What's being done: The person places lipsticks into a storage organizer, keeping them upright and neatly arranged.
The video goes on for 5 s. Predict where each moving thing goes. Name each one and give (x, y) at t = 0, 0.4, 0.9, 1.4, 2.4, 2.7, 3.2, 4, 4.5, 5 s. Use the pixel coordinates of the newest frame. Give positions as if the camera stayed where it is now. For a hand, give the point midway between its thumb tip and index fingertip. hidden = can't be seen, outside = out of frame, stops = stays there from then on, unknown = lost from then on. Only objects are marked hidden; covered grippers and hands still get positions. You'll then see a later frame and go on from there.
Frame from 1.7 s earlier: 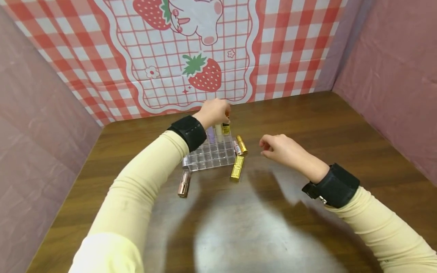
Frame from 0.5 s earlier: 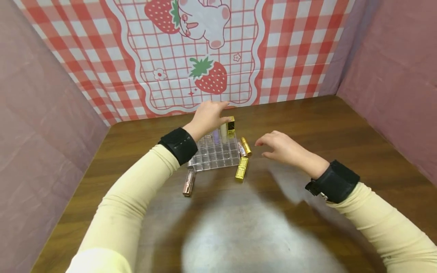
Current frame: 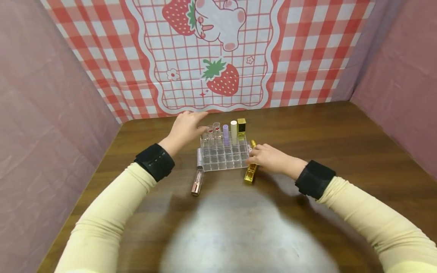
gold and black square lipstick: (251, 173) (251, 175) (249, 176) (249, 165) (226, 143) (208, 139) (202, 139) (196, 137) (200, 136) (202, 137)
left hand: (213, 121) (202, 130) (197, 134) (194, 135) (202, 139) (202, 138) (201, 143) (205, 131) (209, 130) (209, 132)
right hand: (257, 165) (257, 170) (258, 173) (259, 163) (234, 138) (217, 134) (210, 135) (230, 137) (239, 142) (238, 143)

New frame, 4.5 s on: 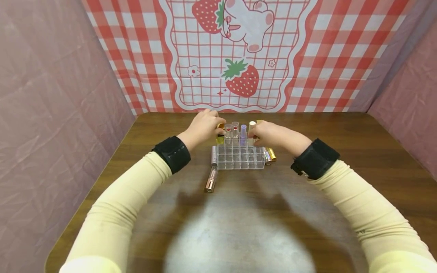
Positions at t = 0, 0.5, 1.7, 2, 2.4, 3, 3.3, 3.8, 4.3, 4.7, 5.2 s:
slim round gold lipstick: (271, 154) (271, 154) (271, 154) (271, 154) (271, 154) (271, 154) (270, 149) (272, 148) (271, 140) (242, 146) (232, 148)
left hand: (229, 129) (229, 131) (229, 133) (228, 134) (227, 135) (216, 138) (207, 149) (205, 155) (211, 152) (226, 150) (230, 151)
right hand: (259, 143) (258, 144) (257, 146) (258, 147) (261, 146) (282, 148) (279, 150) (282, 155) (283, 146) (253, 149) (243, 151)

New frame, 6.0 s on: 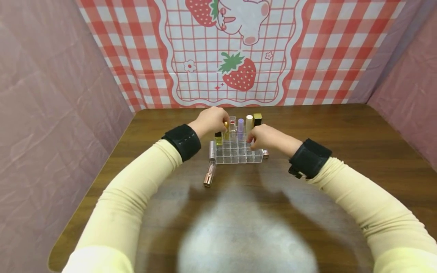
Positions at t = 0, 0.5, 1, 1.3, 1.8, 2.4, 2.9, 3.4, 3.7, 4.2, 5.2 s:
rose-gold lipstick with clear cap: (265, 153) (265, 153) (265, 153) (265, 153) (265, 153) (265, 148) (269, 145) (261, 125) (242, 129) (232, 133) (234, 133)
left hand: (231, 129) (230, 129) (227, 130) (227, 131) (228, 130) (206, 120) (199, 125) (214, 124) (230, 130) (230, 134) (239, 125)
right hand: (254, 146) (257, 148) (258, 148) (259, 147) (275, 142) (273, 149) (278, 149) (272, 129) (254, 131) (242, 135) (261, 132)

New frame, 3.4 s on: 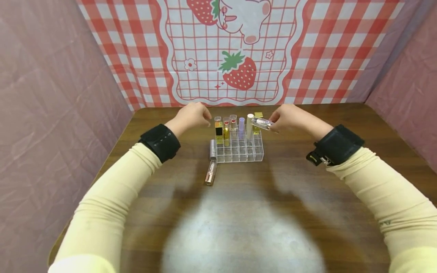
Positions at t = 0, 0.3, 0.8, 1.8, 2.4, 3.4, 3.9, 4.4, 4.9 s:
rose-gold lipstick with clear cap: (262, 124) (243, 128) (233, 131) (235, 131) (234, 137) stops
silver-grey lipstick tube: (213, 149) (213, 149) (213, 149) (213, 149) (213, 149) (213, 149) (210, 151) (201, 142) (220, 121)
left hand: (215, 123) (231, 129) (231, 133) (240, 124) (238, 126) (215, 137) (216, 141) (207, 132) (227, 108)
right hand: (273, 128) (255, 130) (243, 134) (262, 131) (263, 133) (270, 138) (278, 143) stops

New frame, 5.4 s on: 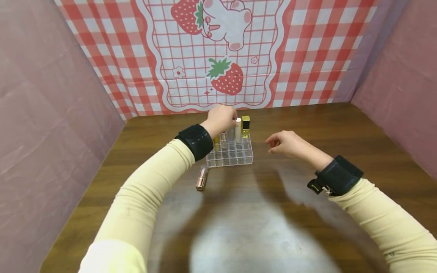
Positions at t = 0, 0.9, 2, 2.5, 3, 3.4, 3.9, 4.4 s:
left hand: (240, 123) (237, 127) (237, 123) (237, 124) (237, 125) (237, 126) (231, 117) (178, 119)
right hand: (271, 147) (273, 150) (271, 151) (272, 150) (273, 150) (272, 151) (270, 150) (237, 149)

